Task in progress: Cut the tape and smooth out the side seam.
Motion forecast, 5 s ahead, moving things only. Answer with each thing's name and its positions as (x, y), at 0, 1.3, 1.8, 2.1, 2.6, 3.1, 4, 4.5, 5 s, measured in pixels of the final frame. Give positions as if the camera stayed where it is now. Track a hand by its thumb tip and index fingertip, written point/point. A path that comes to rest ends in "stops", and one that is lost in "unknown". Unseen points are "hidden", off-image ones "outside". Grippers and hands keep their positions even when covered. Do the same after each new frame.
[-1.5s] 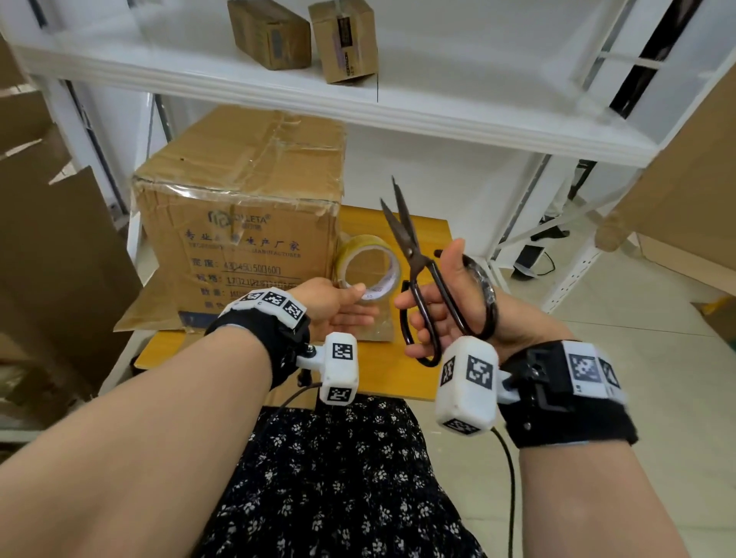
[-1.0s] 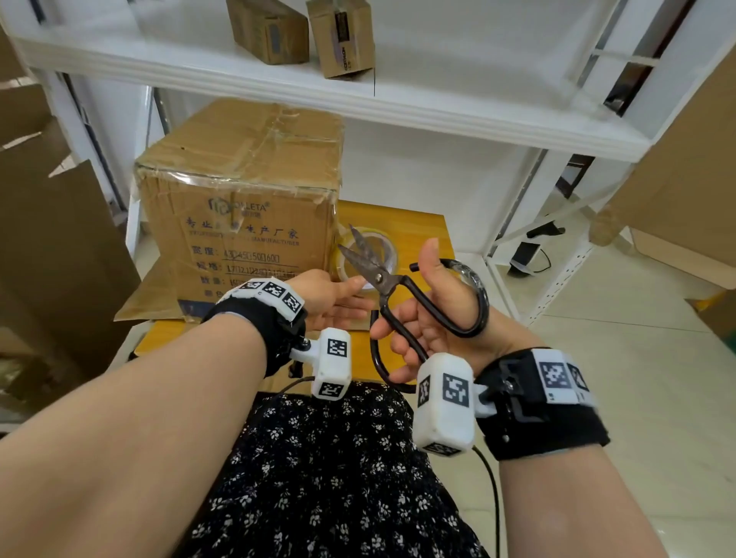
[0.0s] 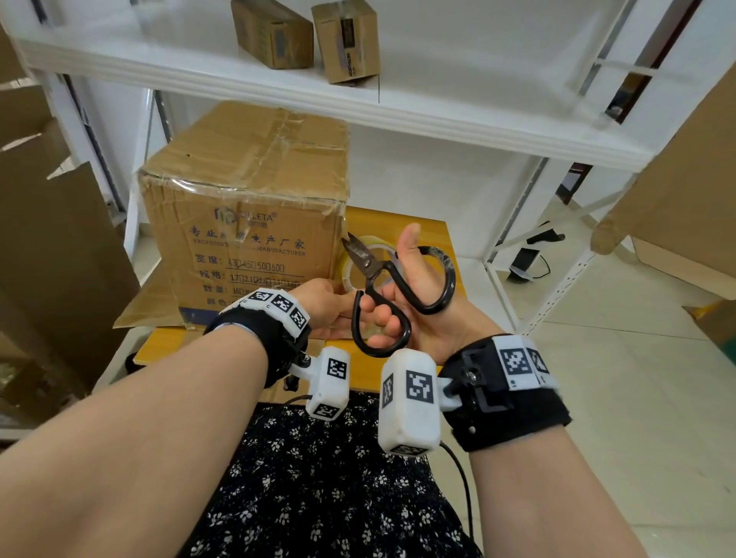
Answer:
black-handled scissors: (382, 277) (395, 286) (397, 296) (405, 324) (448, 318) (431, 331) (435, 340) stops
roll of clear packing tape: (370, 265) (377, 297) (378, 299) (377, 294) (387, 304) (381, 309) (389, 344) (372, 326) (379, 328)
left hand: (363, 295)/(362, 301) (364, 314)/(364, 323) (371, 303)/(363, 321) (368, 303)/(359, 314) (374, 310)/(372, 323) (366, 309)/(359, 322) (374, 325)/(374, 341) (358, 313)/(356, 328) (363, 314)/(364, 321)
right hand: (408, 219)/(359, 310) (436, 240)/(355, 319) (383, 299)/(376, 324) (402, 322)/(382, 344) (424, 337)/(444, 349) (432, 351)/(439, 359) (394, 305)/(394, 309) (403, 283)/(398, 294) (397, 303)/(416, 289)

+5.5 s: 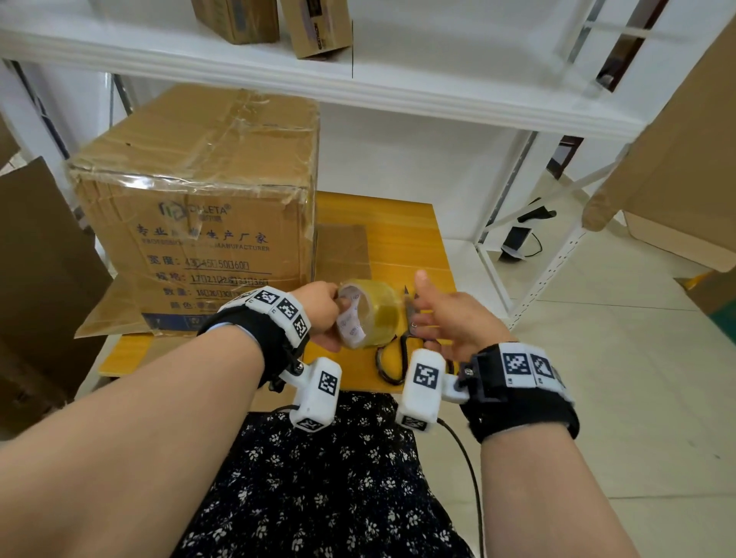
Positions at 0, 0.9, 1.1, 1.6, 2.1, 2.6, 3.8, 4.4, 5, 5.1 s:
roll of clear packing tape: (370, 313) (393, 326) stops
large printed cardboard box: (202, 209) (202, 209) (202, 209) (227, 210) (225, 211) (227, 214) (224, 211) (226, 212) (230, 212) (237, 213)
left hand: (348, 311)/(346, 312) (382, 191)/(399, 205) (283, 123)/(321, 126) (253, 162)/(299, 163) (259, 162)/(298, 166) (259, 164)/(296, 164) (266, 176)/(299, 170) (267, 178)/(298, 170) (270, 177)/(301, 169) (275, 169)/(307, 164)
right hand: (407, 270)/(411, 306) (396, 274)/(378, 267) (364, 210)/(350, 195) (318, 227)/(307, 223) (311, 232)/(308, 225) (305, 241)/(305, 235) (299, 204)/(308, 202) (287, 241)/(304, 242) (290, 238)/(308, 214) (297, 235)/(312, 202)

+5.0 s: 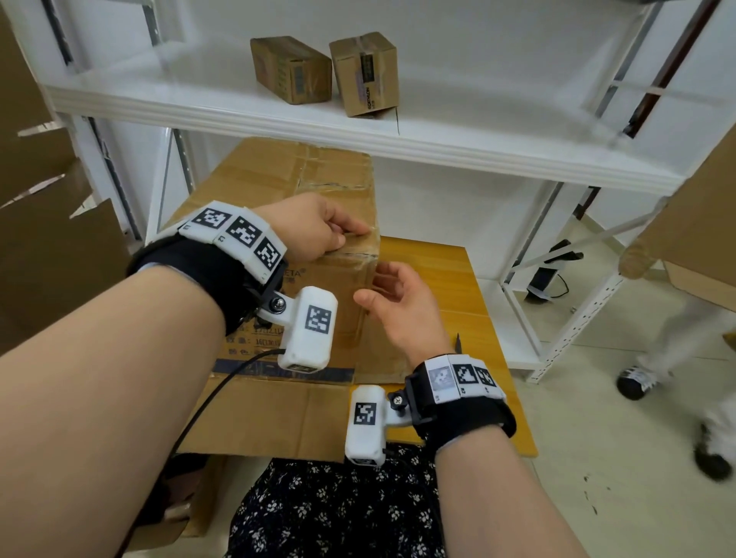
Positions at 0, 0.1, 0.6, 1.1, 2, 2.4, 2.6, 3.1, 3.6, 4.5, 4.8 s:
large printed cardboard box: (299, 265) (305, 264) (315, 260) (281, 250) (263, 256) (260, 258) (260, 259) (265, 261) stops
left hand: (344, 235)/(372, 229) (348, 228)/(376, 223) (357, 222)/(380, 208) (235, 195)/(265, 184) (194, 275)/(205, 207) (201, 240)/(207, 211) (199, 248)/(207, 214) (201, 258)/(180, 210) (200, 269)/(194, 250) (199, 248)/(205, 235) (188, 290)/(205, 220)
right hand: (355, 291)/(371, 267) (360, 287)/(374, 256) (427, 237)/(403, 200) (330, 203)/(310, 207) (265, 217)/(245, 215) (263, 220)/(244, 216) (264, 221)/(246, 218) (266, 220)/(247, 218) (266, 222)/(246, 222) (245, 231)/(243, 225) (239, 235)/(241, 229)

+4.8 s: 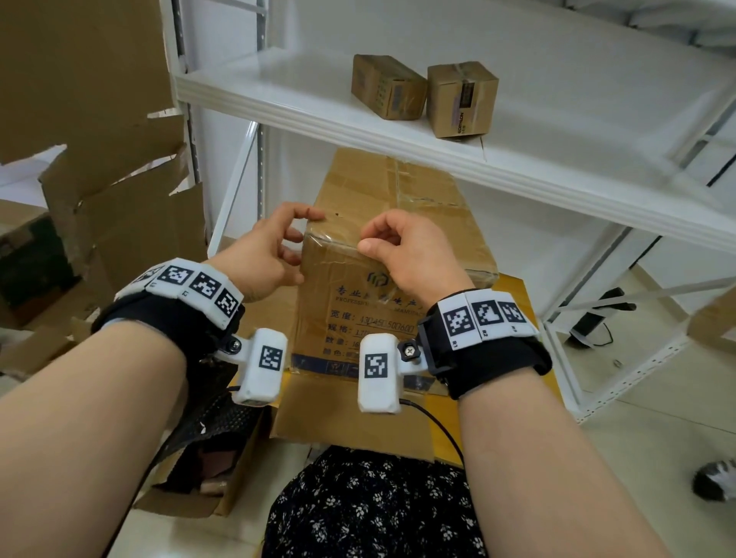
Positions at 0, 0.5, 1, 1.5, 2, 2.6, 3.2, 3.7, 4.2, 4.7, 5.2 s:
large printed cardboard box: (379, 272) (379, 271) (379, 273) (379, 271) (391, 275) (395, 276) (401, 279) (396, 281) (391, 282) (400, 284) (403, 279)
left hand: (298, 281)/(328, 220) (338, 245)/(349, 222) (311, 272)/(345, 222) (319, 252)/(348, 219) (370, 248)/(378, 237) (393, 262)/(398, 254) (397, 267)/(402, 259) (424, 271)/(404, 258) (444, 276)/(447, 261) (479, 282)/(455, 263) (475, 285)/(448, 266)
right hand: (358, 239)/(360, 234) (361, 240)/(361, 235) (359, 244)/(357, 235) (373, 235)/(362, 223) (462, 241)/(445, 237) (462, 248)/(443, 245) (452, 245)/(443, 248) (423, 265)/(436, 252) (433, 267)/(440, 250) (463, 276)/(459, 252) (484, 288)/(478, 252)

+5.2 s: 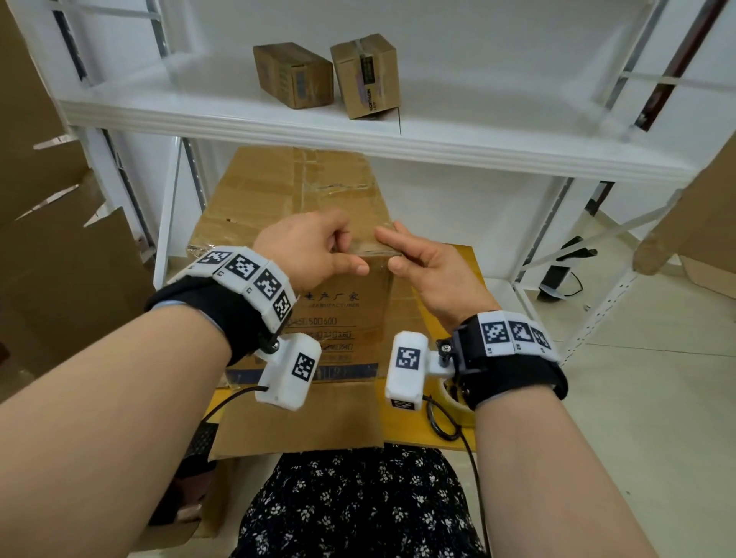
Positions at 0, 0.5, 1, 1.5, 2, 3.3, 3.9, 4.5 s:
left hand: (371, 264)/(339, 250) (409, 260)/(345, 257) (387, 268)/(338, 251) (384, 265)/(372, 220) (382, 262)/(368, 218) (268, 140)/(242, 171) (316, 289)/(314, 298) (208, 255)/(170, 261)
right hand: (384, 265)/(371, 230) (389, 258)/(388, 226) (390, 259)/(398, 224) (385, 242)/(392, 221) (376, 249)/(388, 227) (366, 269)/(374, 282) (365, 270)/(370, 284) (338, 293)/(372, 252)

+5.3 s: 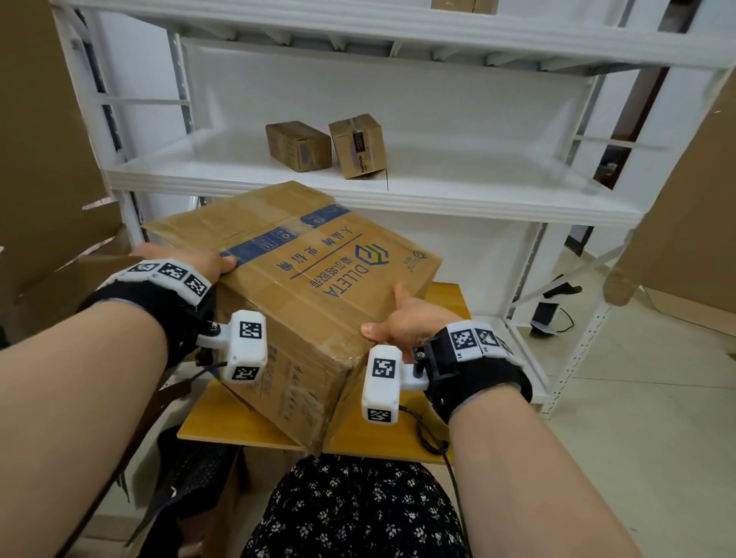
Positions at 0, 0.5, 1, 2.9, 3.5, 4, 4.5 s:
large printed cardboard box: (311, 305) (318, 300) (335, 280) (331, 285) (340, 271) (346, 264) (342, 263)
left hand: (234, 257)/(176, 262) (236, 242)/(221, 256) (261, 218)/(253, 215) (252, 252)/(230, 250) (269, 243)/(231, 245) (277, 233)/(236, 239) (255, 228)/(232, 207)
right hand: (358, 334)/(389, 291) (383, 338)/(404, 327) (363, 355)/(390, 337) (403, 265)/(418, 261) (418, 245)/(428, 254) (417, 250)/(421, 250) (437, 250)/(433, 233)

